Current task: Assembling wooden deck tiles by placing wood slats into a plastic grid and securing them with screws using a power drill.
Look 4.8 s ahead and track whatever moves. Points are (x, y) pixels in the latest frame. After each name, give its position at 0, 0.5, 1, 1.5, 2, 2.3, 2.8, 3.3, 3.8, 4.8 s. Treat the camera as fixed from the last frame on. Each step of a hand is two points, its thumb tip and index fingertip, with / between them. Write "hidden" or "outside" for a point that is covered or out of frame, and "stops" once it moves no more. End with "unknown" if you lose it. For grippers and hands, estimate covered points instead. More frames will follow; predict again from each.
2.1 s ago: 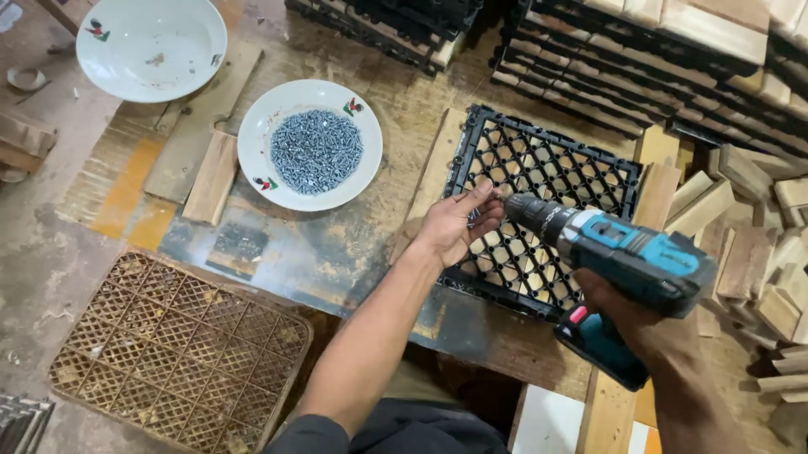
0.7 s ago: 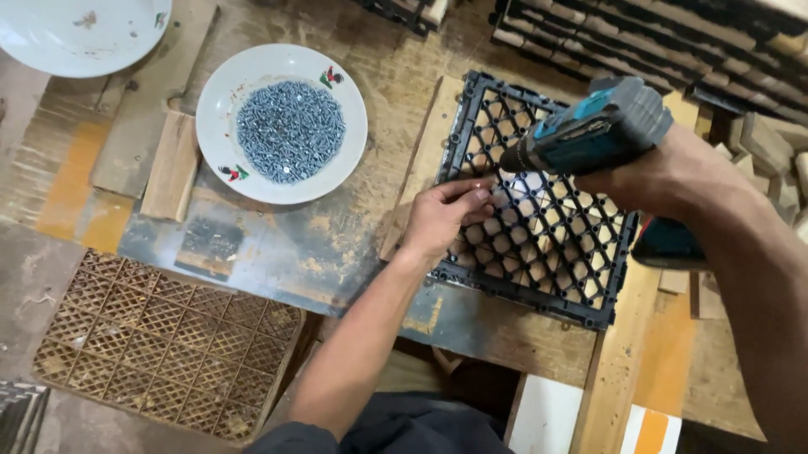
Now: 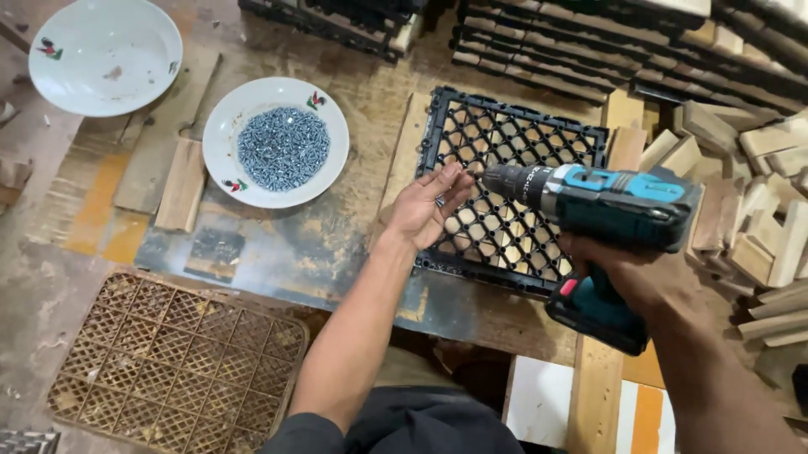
teal cordless drill: (606, 206) (599, 223) (621, 134) (585, 118) (580, 116) (593, 157) (660, 232) (689, 196) (642, 158) (625, 163)
handful of small screws: (441, 202) (456, 213) hidden hidden hidden hidden (497, 206) (495, 209) hidden hidden
left hand: (454, 173)/(461, 166) (474, 184)/(479, 191) (478, 196)/(487, 187) (488, 186)/(495, 190) (468, 172)/(473, 172) (472, 165)/(477, 165) (515, 171)/(517, 178) (511, 185)/(523, 189) (503, 205)/(519, 190) (520, 185)/(521, 186)
right hand: (564, 246)/(581, 266) (586, 261)/(580, 215) (595, 190)/(604, 178) (574, 166)/(579, 153) (581, 163)/(574, 135) (572, 201)/(589, 153) (612, 262)/(630, 251) (659, 236)/(672, 202) (627, 204)/(636, 193) (615, 206)/(617, 186)

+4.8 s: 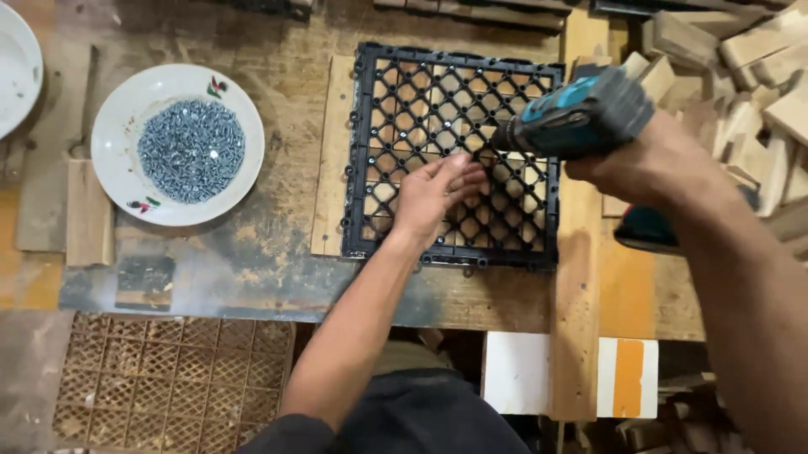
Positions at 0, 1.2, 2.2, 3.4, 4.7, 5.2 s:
teal cordless drill: (578, 119) (637, 237) (598, 55) (550, 82) (649, 170) (615, 128)
handful of small screws: hidden (444, 210) hidden hidden (444, 201) (467, 187)
left hand: (466, 158)/(472, 155) (459, 171)/(472, 183) (459, 162)/(469, 149) (435, 153)/(436, 146) (459, 176)/(468, 164) (463, 178)/(469, 169)
right hand: (571, 171)/(574, 145) (584, 271)/(602, 266) (571, 120)/(579, 88) (541, 144)/(542, 100) (625, 219)/(645, 223) (608, 188)/(615, 164)

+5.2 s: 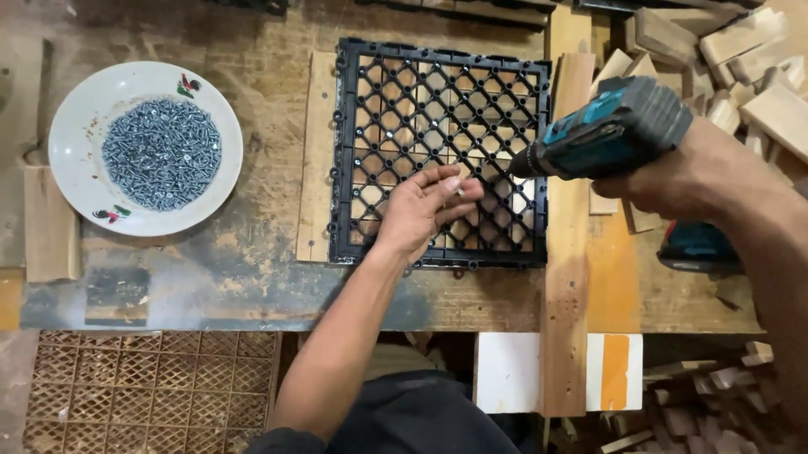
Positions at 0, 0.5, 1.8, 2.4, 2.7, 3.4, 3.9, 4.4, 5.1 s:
teal cordless drill: (606, 131) (597, 145) (604, 191) (565, 154) (559, 148) (596, 186) (559, 208) (540, 148) (510, 155)
handful of small screws: (457, 190) hidden (396, 193) (401, 194) (400, 196) (398, 198) (423, 162) hidden hidden
left hand: (453, 182)/(459, 171) (466, 184)/(469, 172) (404, 179)/(409, 145) (401, 170)/(410, 154) (414, 153)/(421, 162) (412, 156)/(422, 158) (410, 157)/(419, 163) (376, 205)/(384, 168) (382, 177)/(383, 164)
right hand: (601, 191)/(606, 166) (594, 201)/(580, 156) (579, 242)/(590, 200) (555, 214)/(547, 159) (551, 203)/(551, 148) (557, 238)/(576, 241) (519, 248)/(532, 215) (520, 218)/(523, 168) (508, 215)/(506, 143)

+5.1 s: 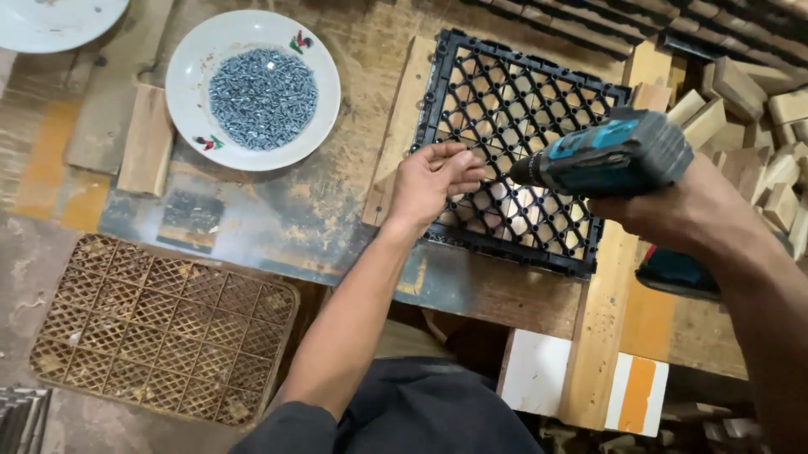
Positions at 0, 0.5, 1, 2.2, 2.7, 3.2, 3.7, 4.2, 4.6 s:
teal cordless drill: (606, 156) (592, 137) (660, 204) (661, 289) (668, 219) (607, 183) (600, 181) (605, 239) (684, 239)
left hand: (468, 158)/(467, 149) (469, 152)/(481, 144) (472, 156)/(479, 154) (497, 138)/(500, 162) (481, 176)/(472, 135) (483, 178)/(473, 133) (482, 180)/(473, 136) (472, 172)/(458, 136) (475, 175)/(455, 139)
right hand: (594, 212)/(600, 146) (589, 195)/(582, 152) (615, 235)/(632, 176) (619, 278)/(638, 227) (627, 257)/(639, 222) (596, 237)/(582, 180) (611, 240)/(607, 174) (595, 266)/(573, 210) (639, 284)/(685, 210)

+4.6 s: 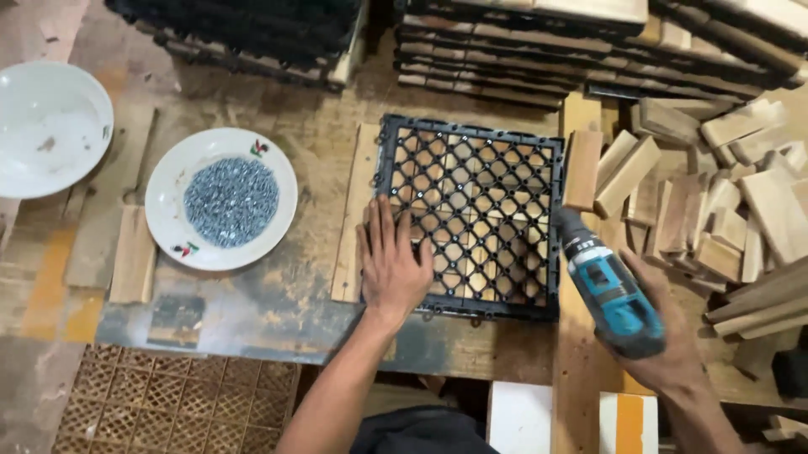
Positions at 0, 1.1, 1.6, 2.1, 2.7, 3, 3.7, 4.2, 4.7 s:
teal cordless drill: (609, 293) (636, 305) stops
wooden deck tile with black plastic grid: (467, 214) (461, 216) (464, 216) (545, 121) (519, 56) (513, 95) (532, 25) (559, 4) (527, 46)
left hand: (428, 242)/(406, 211) (405, 317)/(425, 232) (405, 306)/(419, 233) (472, 119)/(475, 53) (446, 67)/outside (438, 113)/(398, 95) (405, 43)/(408, 36) (362, 44)/(388, 19) (429, 154)/(386, 80)
right hand: (594, 329)/(622, 255) (520, 328)/(512, 264) (531, 324)/(515, 260) (685, 151)/(672, 109) (581, 107)/(622, 60) (556, 134)/(577, 107) (673, 121)/(670, 72) (719, 128)/(713, 79) (620, 183)/(638, 136)

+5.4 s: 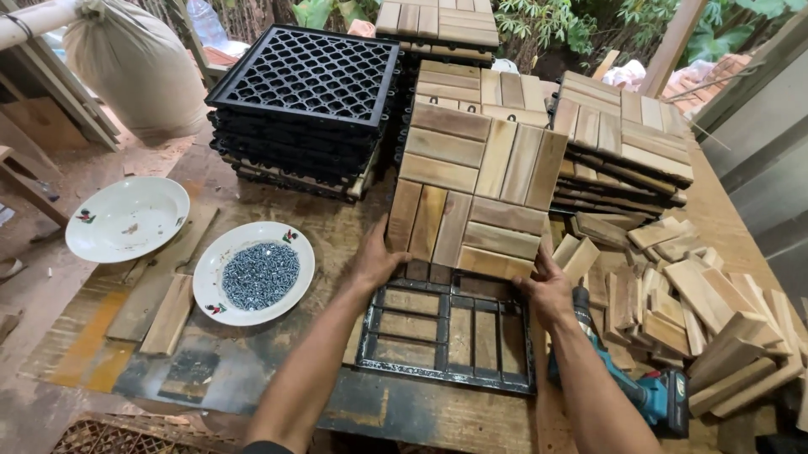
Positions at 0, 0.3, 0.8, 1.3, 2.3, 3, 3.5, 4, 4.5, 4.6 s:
wooden deck tile with black plastic grid: (475, 193) (472, 196) (501, 91) (490, 90) (494, 83) (484, 113) stops
short reddish-brown wood slat: (539, 262) (539, 262) (539, 262) (539, 262) (539, 262) (539, 262) (539, 262) (539, 262) (491, 259) (482, 267)
left hand: (412, 260)/(386, 216) (412, 259)/(388, 218) (435, 172)/(405, 131) (424, 144)/(417, 133) (428, 149)/(411, 124) (443, 243)/(425, 204) (410, 327)/(389, 288) (452, 328)/(425, 292) (448, 317)/(423, 293) (448, 316)/(424, 292)
right hand: (513, 279)/(546, 238) (518, 286)/(546, 244) (559, 195)/(584, 165) (541, 166)/(551, 152) (545, 165)/(558, 141) (474, 283)/(481, 255) (489, 285)/(491, 267) (543, 300)/(566, 281) (520, 276)/(518, 272) (515, 282)/(520, 265)

